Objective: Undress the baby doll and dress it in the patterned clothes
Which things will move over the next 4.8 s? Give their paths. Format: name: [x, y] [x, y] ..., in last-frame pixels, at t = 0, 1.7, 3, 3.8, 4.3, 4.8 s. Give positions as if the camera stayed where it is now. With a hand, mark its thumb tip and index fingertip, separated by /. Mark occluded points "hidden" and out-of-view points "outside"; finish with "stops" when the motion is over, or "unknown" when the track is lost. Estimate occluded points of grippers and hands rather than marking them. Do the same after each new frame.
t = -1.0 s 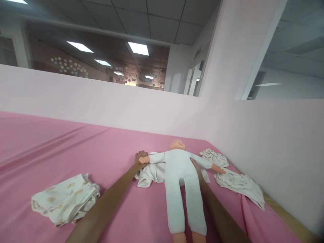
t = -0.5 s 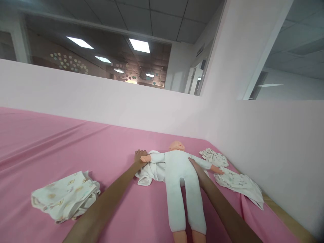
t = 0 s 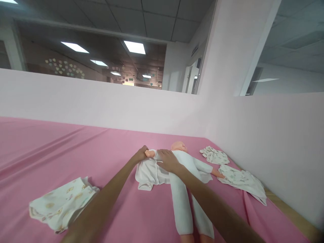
baby doll with white cloth body: [181, 171] [185, 173] [186, 177] [175, 178] [177, 178] [174, 175]
patterned long-sleeved baby shirt: [151, 173] [156, 169] [156, 163] [188, 177] stops
right hand: [160, 161]/[158, 153] [166, 150]/[164, 149] [220, 175]/[217, 175] [223, 178]/[226, 184] [211, 167]/[212, 164] [205, 159]/[205, 161]

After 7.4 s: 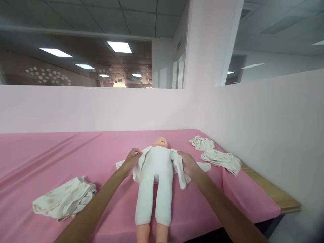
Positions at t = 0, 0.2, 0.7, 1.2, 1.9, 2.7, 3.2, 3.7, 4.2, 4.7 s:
patterned long-sleeved baby shirt: [175, 161] [172, 164] [163, 161] [167, 161] [161, 161] [161, 168] [161, 166] stops
left hand: [143, 152]/[141, 153] [150, 151]/[148, 147] [147, 173]/[146, 172] [148, 149]/[151, 150] [145, 177]/[146, 179] [153, 151]/[150, 155] [158, 144]/[159, 145] [159, 146]/[161, 146] [160, 147]/[161, 148] [160, 147]/[160, 149]

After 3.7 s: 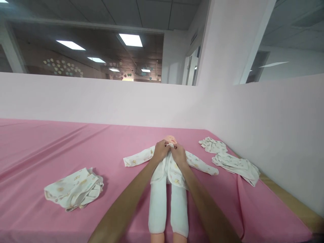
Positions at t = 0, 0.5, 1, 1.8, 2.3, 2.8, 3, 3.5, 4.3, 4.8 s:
left hand: [169, 145]/[170, 145] [169, 146]/[171, 147] [169, 146]/[169, 148] [169, 146]/[170, 148] [170, 148]/[171, 148] [169, 146]/[170, 149] [168, 145]/[167, 149] [169, 146]/[169, 148] [164, 155]/[167, 154] [163, 152]/[164, 154]
right hand: [172, 146]/[171, 147] [175, 145]/[171, 145] [173, 146]/[170, 145] [175, 145]/[172, 146] [174, 146]/[170, 146] [172, 149]/[169, 151] [172, 148]/[170, 145] [173, 149]/[170, 146] [175, 150]/[173, 150] [178, 154]/[175, 156]

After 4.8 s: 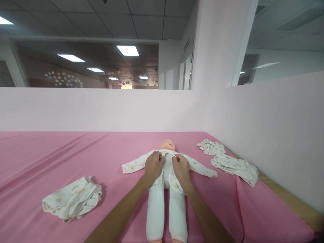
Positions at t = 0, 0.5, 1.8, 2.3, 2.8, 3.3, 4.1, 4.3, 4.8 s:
patterned long-sleeved baby shirt: [170, 167] [168, 167] [164, 169] [164, 169] [164, 165] [166, 163] [166, 159] stops
left hand: [160, 156]/[161, 159] [163, 158]/[164, 159] [165, 154]/[166, 160] [165, 154]/[164, 159] [165, 156]/[164, 156] [164, 170]/[162, 168] [157, 166]/[161, 165] [157, 166]/[160, 166] [160, 169]/[162, 170]
right hand: [174, 158]/[172, 160] [170, 157]/[168, 155] [167, 160]/[161, 157] [167, 161]/[162, 158] [163, 171]/[164, 165] [172, 169]/[169, 170] [172, 167]/[169, 166] [171, 165]/[169, 165] [167, 167]/[165, 166]

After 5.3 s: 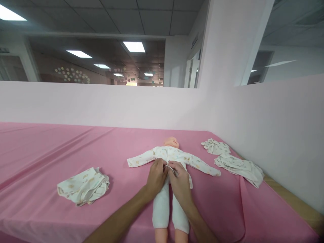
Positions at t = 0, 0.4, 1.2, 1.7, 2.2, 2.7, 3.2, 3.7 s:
folded patterned baby pants: [84, 186] [84, 186] [84, 186] [84, 186] [84, 186] [84, 186] [85, 184] [120, 191]
left hand: [165, 166]/[166, 169] [166, 164]/[168, 163] [166, 163]/[163, 162] [164, 164]/[160, 163] [166, 164]/[166, 164] [153, 182]/[155, 177] [93, 189]/[94, 182] [107, 180]/[104, 171]
right hand: [171, 169]/[166, 165] [172, 170]/[164, 164] [169, 169]/[166, 162] [168, 170]/[165, 169] [168, 175]/[167, 170] [183, 177]/[185, 171] [187, 179]/[186, 174] [156, 211]/[160, 180]

